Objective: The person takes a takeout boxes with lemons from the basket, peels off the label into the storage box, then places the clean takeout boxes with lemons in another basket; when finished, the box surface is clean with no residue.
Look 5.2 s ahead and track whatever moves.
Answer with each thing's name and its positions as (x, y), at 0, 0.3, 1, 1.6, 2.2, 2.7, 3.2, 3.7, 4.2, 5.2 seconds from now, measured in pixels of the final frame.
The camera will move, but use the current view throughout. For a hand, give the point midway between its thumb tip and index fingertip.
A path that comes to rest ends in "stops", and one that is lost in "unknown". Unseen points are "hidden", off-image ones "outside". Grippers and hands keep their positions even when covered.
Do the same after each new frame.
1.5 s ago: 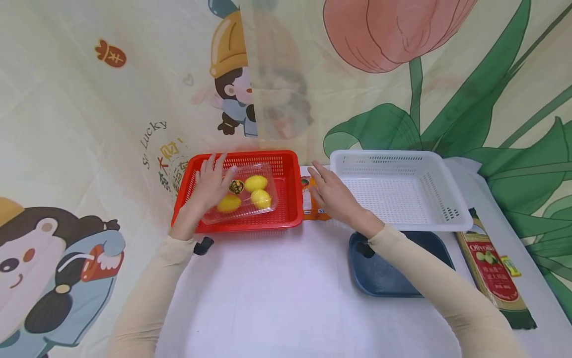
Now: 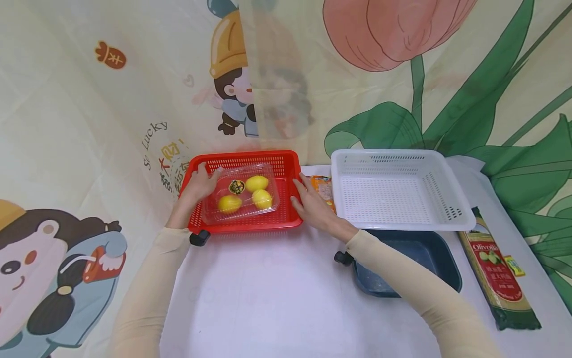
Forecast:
clear plastic takeout box with lemons: (239, 193) (239, 193) (239, 193) (245, 193) (245, 193) (243, 192) (237, 186) (227, 191) (228, 211) (243, 267)
round black and yellow label sticker: (236, 187) (236, 187) (236, 187) (242, 186) (243, 185) (241, 184) (234, 180) (223, 184) (222, 209) (236, 264)
left hand: (209, 166) (206, 169) (211, 179) (215, 181) (217, 177) (218, 175) (210, 168) (196, 171) (197, 188) (208, 233)

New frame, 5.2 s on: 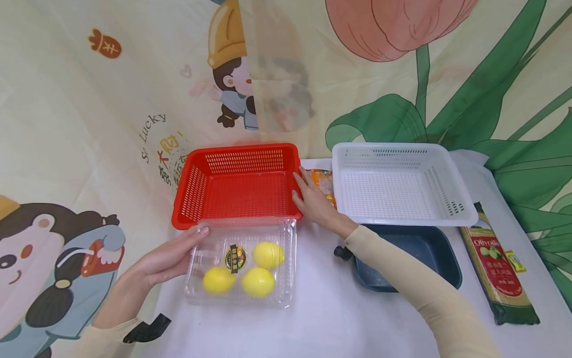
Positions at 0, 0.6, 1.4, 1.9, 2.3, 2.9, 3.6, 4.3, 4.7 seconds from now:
round black and yellow label sticker: (235, 259) (245, 268) (248, 265) (246, 267) stops
left hand: (208, 227) (216, 239) stops
right hand: (292, 182) (292, 182) (291, 183) (288, 183) (259, 207) (238, 269) (244, 275) stops

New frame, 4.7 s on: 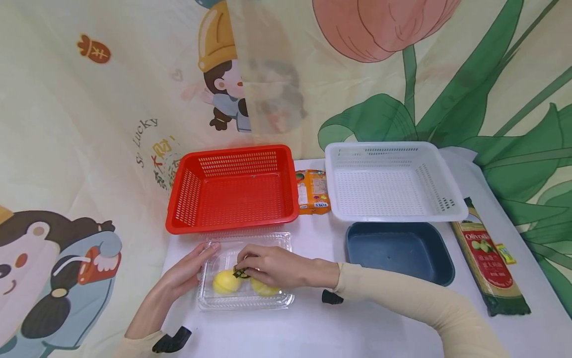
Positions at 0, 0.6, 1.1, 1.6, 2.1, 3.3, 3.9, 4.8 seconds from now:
round black and yellow label sticker: (241, 271) (274, 252) (333, 230) (363, 243) (363, 248) stops
right hand: (241, 275) (274, 256) (335, 234) (364, 244) (363, 247) (366, 252) (361, 247) (413, 186)

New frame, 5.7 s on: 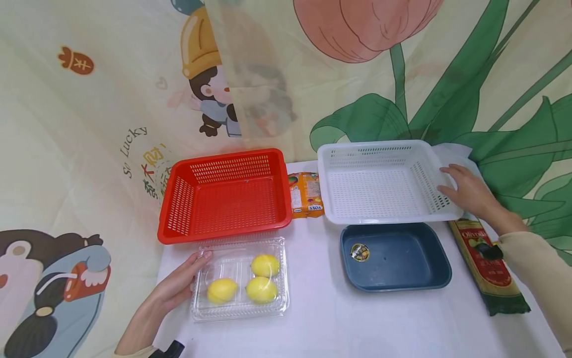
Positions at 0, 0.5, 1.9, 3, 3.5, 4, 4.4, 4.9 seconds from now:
clear plastic takeout box with lemons: (241, 278) (240, 278) (246, 279) (298, 217) (339, 182) (368, 169) (385, 168) (393, 173)
left hand: (206, 253) (207, 253) (209, 251) (261, 184) (308, 154) (338, 144) (348, 144) (357, 150)

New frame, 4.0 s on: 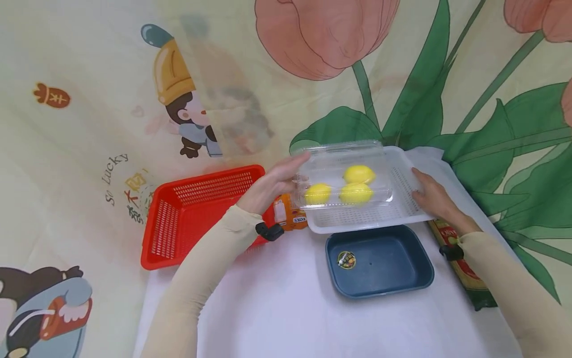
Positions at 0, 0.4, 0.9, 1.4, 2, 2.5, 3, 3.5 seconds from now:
clear plastic takeout box with lemons: (344, 178) (361, 175) (369, 180) (368, 182) (365, 184) stops
left hand: (313, 156) (325, 156) (334, 160) (332, 164) (330, 167) (331, 170) (331, 172) (323, 161)

